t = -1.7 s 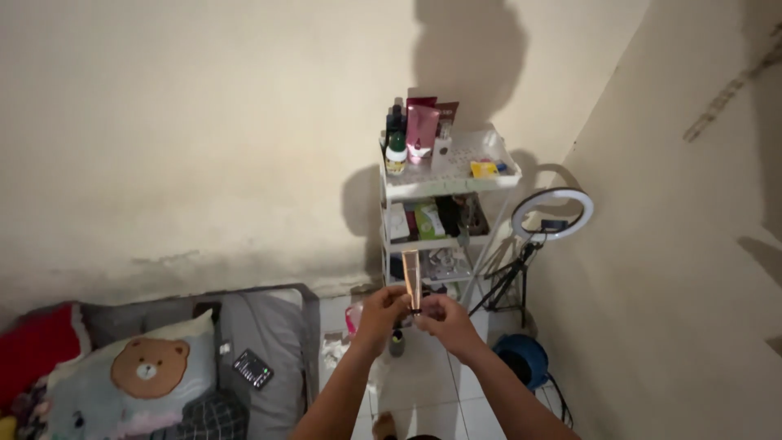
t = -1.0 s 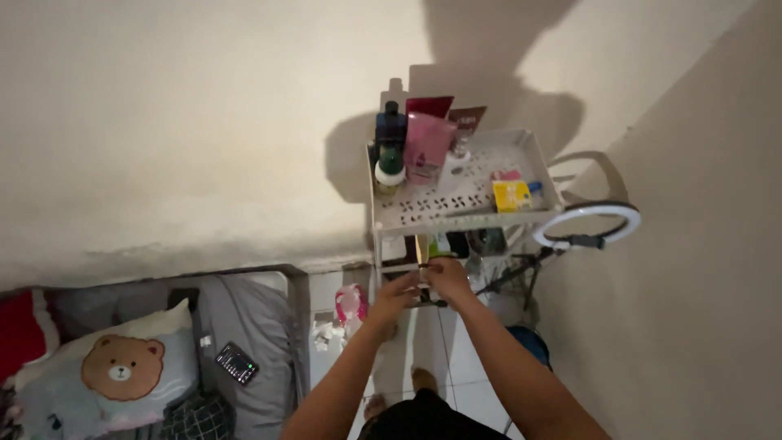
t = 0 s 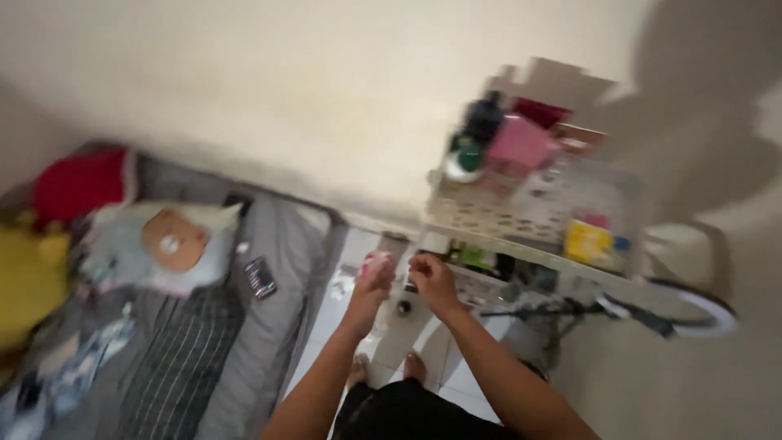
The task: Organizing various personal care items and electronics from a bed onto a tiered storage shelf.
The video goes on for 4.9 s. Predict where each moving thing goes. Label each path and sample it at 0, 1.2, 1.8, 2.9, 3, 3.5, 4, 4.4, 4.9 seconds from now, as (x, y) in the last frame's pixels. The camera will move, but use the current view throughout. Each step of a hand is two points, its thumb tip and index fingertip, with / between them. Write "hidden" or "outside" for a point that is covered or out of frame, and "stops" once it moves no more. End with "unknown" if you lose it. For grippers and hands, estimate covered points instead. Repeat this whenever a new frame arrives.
left hand: (387, 294)/(391, 261) outside outside outside outside outside outside outside outside
right hand: (414, 271)/(413, 264) outside outside outside outside outside outside outside outside

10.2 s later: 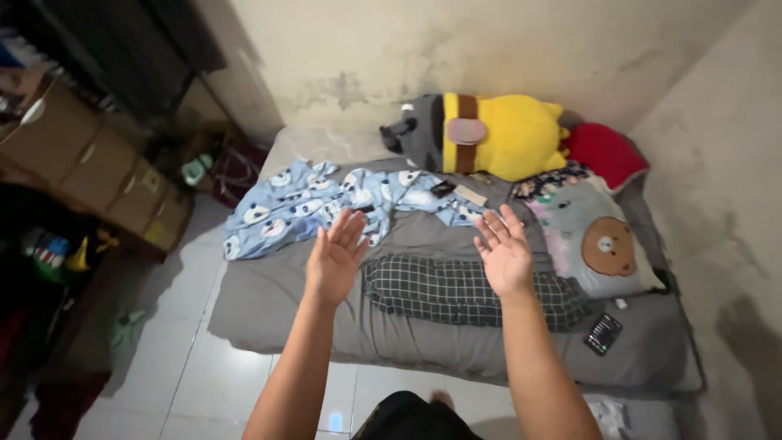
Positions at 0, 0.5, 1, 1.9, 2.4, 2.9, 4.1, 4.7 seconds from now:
small black product box: (442, 189) (442, 189) (442, 189) (442, 189) (439, 183) (433, 196) (516, 285) outside
left hand: (319, 228)/(348, 211) (323, 201)/(345, 193) (378, 178)/(388, 177) (412, 181)/(418, 180) (415, 190)/(420, 193) (422, 206)/(424, 207) (483, 294)/(495, 285) outside
right hand: (506, 233)/(504, 207) (490, 200)/(485, 189) (466, 190)/(460, 190) (444, 191)/(440, 193) (444, 191)/(435, 192) (432, 205)/(432, 206) (500, 314)/(515, 305) outside

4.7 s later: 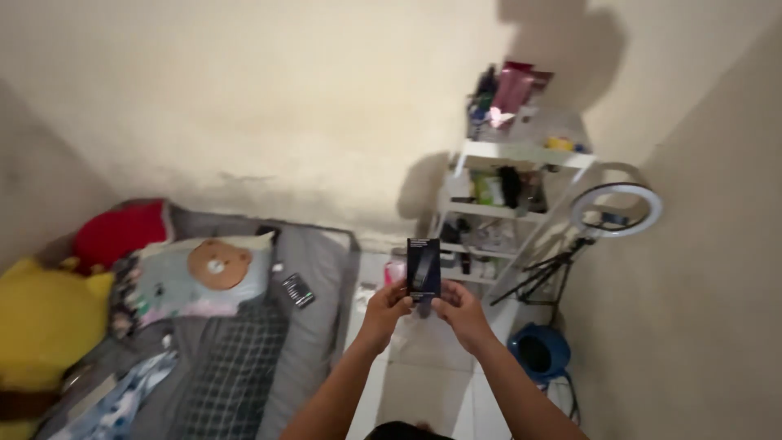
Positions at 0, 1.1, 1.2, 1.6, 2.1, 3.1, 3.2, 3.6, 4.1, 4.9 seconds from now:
small black product box: (423, 268) (500, 176) (497, 178) (490, 199) hidden hidden hidden hidden hidden hidden
clear amber perfume bottle: (110, 383) (110, 383) (110, 383) (110, 383) (110, 383) (110, 383) (110, 383) (110, 383) (110, 383) (144, 375)
left hand: (410, 300)/(410, 279) (489, 200)/(488, 188) (487, 199)/(485, 188) (488, 207)/(491, 195) (469, 213)/(470, 199) (232, 378)/(217, 365) (214, 390)/(197, 377) (170, 411)/(155, 402) (122, 423)/(119, 416) (139, 389)/(125, 387)
right hand: (436, 302)/(437, 285) (506, 195)/(506, 192) (505, 193)/(505, 190) (495, 198)/(503, 193) (485, 193)/(489, 193) (270, 276)/(269, 292) (255, 283)/(254, 300) (207, 297)/(208, 312) (166, 311)/(165, 324) (163, 370)/(163, 359)

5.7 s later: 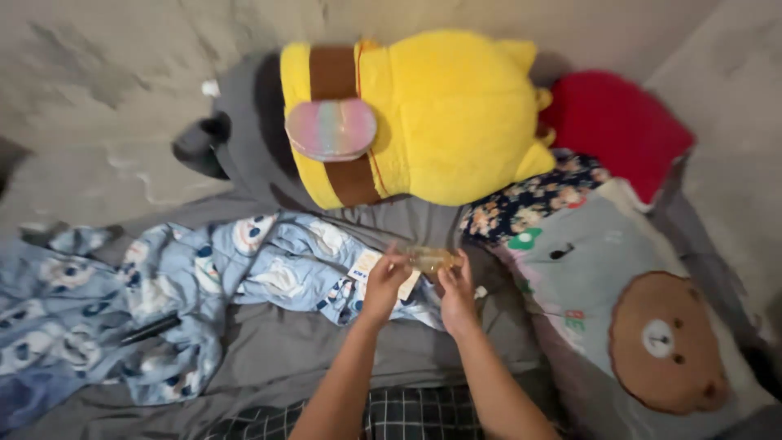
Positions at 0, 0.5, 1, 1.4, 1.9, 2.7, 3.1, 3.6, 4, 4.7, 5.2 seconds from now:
clear amber perfume bottle: (431, 260) (500, 380) outside outside hidden outside outside outside outside stops
left hand: (408, 276)/(407, 264) outside unknown
right hand: (443, 271)/(454, 252) outside/(615, 437) unknown

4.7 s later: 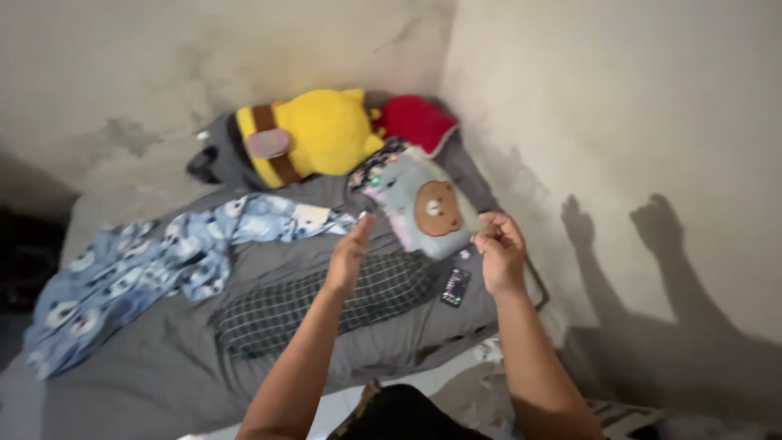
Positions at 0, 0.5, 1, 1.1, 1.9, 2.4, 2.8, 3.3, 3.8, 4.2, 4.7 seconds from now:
white and orange bank booklet: (312, 216) (312, 216) (312, 216) (312, 216) (315, 197) (319, 205) (332, 193) (344, 152) (423, 189) (516, 292) (653, 385)
left hand: (361, 249)/(369, 216) (277, 225)/(279, 198) (285, 203)/(288, 194) (285, 203)/(289, 199) (303, 212)/(316, 208) (324, 217)/(324, 212) (324, 207)/(323, 205) (330, 172)/(329, 167) (398, 209)/(400, 205) (472, 292)/(481, 287) (597, 374)/(623, 374)
right hand: (479, 238)/(482, 219) (394, 183)/(394, 171) (362, 169)/(360, 166) (358, 176)/(356, 174) (328, 199)/(326, 202) (333, 218)/(330, 217) (343, 194)/(344, 193) (359, 170)/(360, 170) (431, 222)/(432, 222) (498, 328)/(505, 325) (630, 420)/(637, 415)

